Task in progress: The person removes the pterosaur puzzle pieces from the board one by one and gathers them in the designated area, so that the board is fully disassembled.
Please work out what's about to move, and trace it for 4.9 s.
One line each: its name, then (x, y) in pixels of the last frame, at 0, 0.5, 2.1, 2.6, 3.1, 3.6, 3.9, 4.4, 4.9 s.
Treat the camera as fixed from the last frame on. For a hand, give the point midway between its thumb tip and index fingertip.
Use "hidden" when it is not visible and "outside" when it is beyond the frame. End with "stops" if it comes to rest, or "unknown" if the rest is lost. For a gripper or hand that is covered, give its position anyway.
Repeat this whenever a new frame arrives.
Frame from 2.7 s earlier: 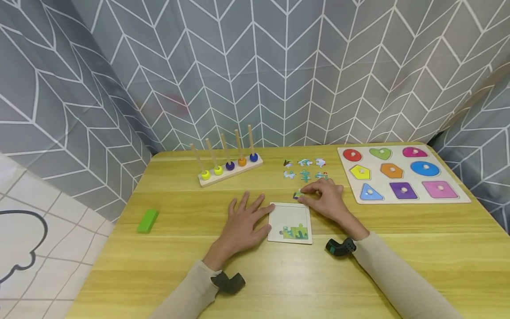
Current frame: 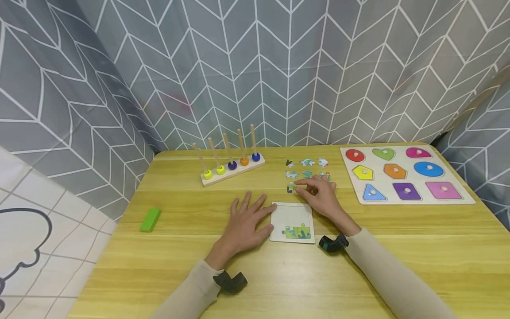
right hand: (294, 188) (295, 198) (292, 223) (292, 230) stops

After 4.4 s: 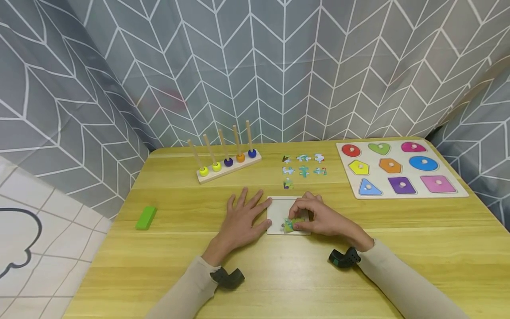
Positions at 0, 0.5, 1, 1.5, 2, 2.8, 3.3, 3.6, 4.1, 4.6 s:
green edge jigsaw piece with purple tab: (288, 226) (288, 227) (287, 224) (289, 220) (295, 213) (309, 194) (313, 191) stops
right hand: (290, 226) (290, 225) (289, 222) (291, 216) (296, 208) (311, 191) (315, 187) (315, 187) (313, 192) (312, 190)

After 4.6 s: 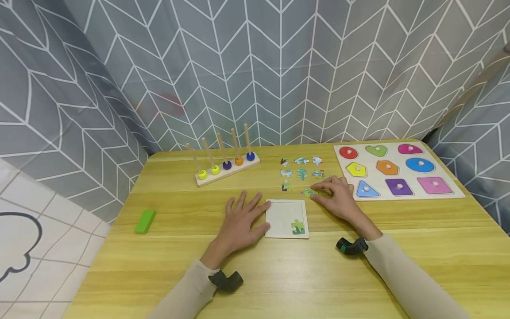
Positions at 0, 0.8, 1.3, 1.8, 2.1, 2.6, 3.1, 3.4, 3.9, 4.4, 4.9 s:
right hand: (310, 193) (305, 188) (303, 187) (303, 186) (304, 187) (299, 198) (296, 215) (294, 227) (294, 234) stops

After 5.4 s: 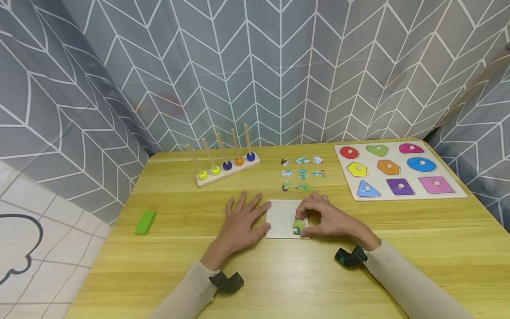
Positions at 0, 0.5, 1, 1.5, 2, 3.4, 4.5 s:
green corner jigsaw piece with dark leaves: (299, 228) (299, 228) (305, 213) (321, 198) (323, 197) (324, 196) (323, 187)
right hand: (297, 230) (297, 225) (304, 208) (318, 192) (321, 191) (325, 198) (324, 187)

